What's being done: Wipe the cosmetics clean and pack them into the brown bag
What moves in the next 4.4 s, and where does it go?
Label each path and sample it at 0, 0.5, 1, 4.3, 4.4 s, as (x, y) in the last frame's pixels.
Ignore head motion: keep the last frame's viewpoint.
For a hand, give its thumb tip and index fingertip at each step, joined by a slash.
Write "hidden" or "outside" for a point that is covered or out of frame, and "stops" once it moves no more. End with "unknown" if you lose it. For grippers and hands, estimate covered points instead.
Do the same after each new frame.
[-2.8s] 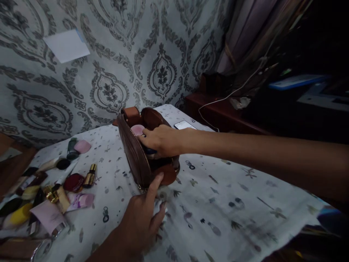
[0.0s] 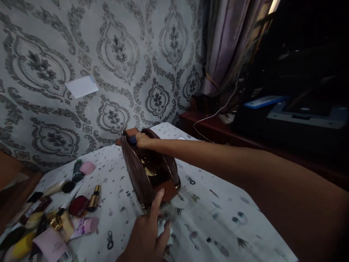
green bottle with green cap: (77, 170) (77, 170) (77, 170) (108, 205) (107, 208)
white wipe: (166, 231) (167, 233) (164, 229) (75, 232) (74, 234)
left hand: (165, 223)/(159, 189) (164, 222)/(158, 189) (163, 218)/(153, 184) (51, 223)/(75, 207) unknown

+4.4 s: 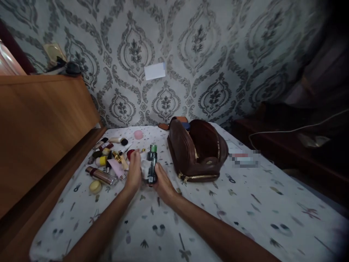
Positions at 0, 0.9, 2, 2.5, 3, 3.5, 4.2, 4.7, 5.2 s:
green bottle with green cap: (152, 164) (143, 171) (140, 173) (140, 172) (143, 164) (142, 165) (146, 162) (152, 174) (151, 167)
white wipe: (139, 165) (138, 171) (135, 172) (138, 171) (143, 172) (138, 171) (143, 173) (145, 178) (137, 176)
right hand: (155, 163)/(150, 164) (139, 183)/(145, 178) (140, 183)/(138, 181) (138, 188)/(143, 179) (142, 180)/(142, 175) (142, 182)/(144, 176) (154, 162)/(154, 165) (158, 157)/(161, 161) (164, 153)/(165, 157)

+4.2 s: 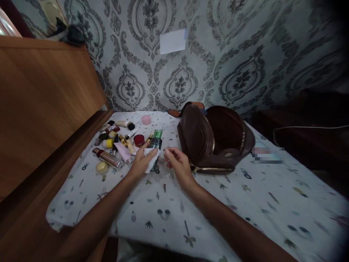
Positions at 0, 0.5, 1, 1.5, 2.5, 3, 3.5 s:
green bottle with green cap: (155, 148) (162, 162) (160, 155) (153, 151) (164, 144) (244, 94) (226, 113)
white wipe: (152, 159) (153, 165) (144, 162) (135, 149) (153, 160) (161, 169) (162, 169)
left hand: (158, 148)/(156, 147) (162, 151)/(163, 158) (154, 154)/(155, 150) (135, 136)/(141, 142) (167, 160)/(162, 157) (171, 166)/(170, 162) (173, 165)/(169, 161)
right hand: (165, 150)/(164, 152) (171, 145)/(173, 149) (178, 141)/(177, 145) (165, 156)/(169, 155) (169, 152)/(170, 149) (271, 74)/(272, 79) (227, 99)/(232, 95)

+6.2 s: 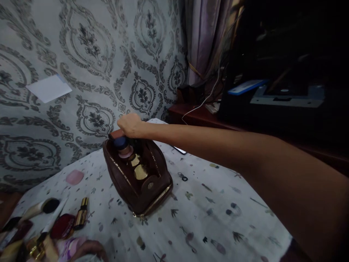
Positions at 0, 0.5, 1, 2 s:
green bottle with green cap: (136, 143) (137, 143) (138, 143) (126, 136)
white wipe: hidden hidden (87, 174) (111, 126)
right hand: (124, 132)/(123, 128) (123, 134)/(125, 127) (123, 133)/(126, 126) (113, 119)/(118, 110)

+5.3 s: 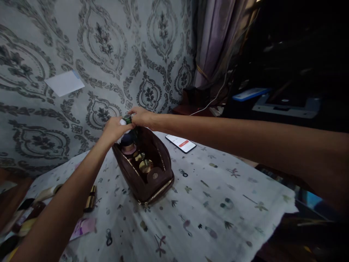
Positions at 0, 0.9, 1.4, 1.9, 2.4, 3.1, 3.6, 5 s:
green bottle with green cap: (130, 125) (135, 137) (132, 136) stops
white wipe: (123, 122) (114, 126) hidden hidden hidden (124, 129) (129, 131) (124, 126)
left hand: (134, 124)/(128, 127) (122, 127)/(120, 122) (109, 159)/(108, 157) (113, 177)/(114, 175) (118, 191)/(119, 189) (127, 136)/(127, 128) (130, 135)/(137, 125) (131, 130)/(130, 128)
right hand: (131, 122)/(126, 120) (130, 131)/(130, 127) (126, 131)/(125, 130) (128, 130)/(125, 127) (129, 153)/(131, 147) (128, 154)/(132, 153) unknown

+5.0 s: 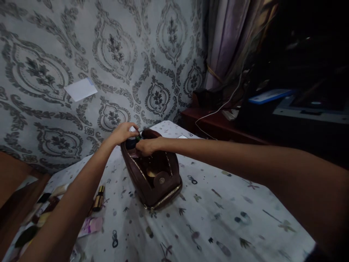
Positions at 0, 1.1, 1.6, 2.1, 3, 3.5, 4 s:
white wipe: (133, 130) outside outside (95, 261) (53, 226) (40, 214) (93, 240)
foundation bottle with black cap: hidden (34, 210) (34, 210) (34, 210) (34, 209) (49, 198) (110, 219)
left hand: (139, 133)/(138, 131) outside unknown
right hand: (143, 156)/(140, 154) (91, 211)/(105, 221) (84, 236)/(88, 246) unknown

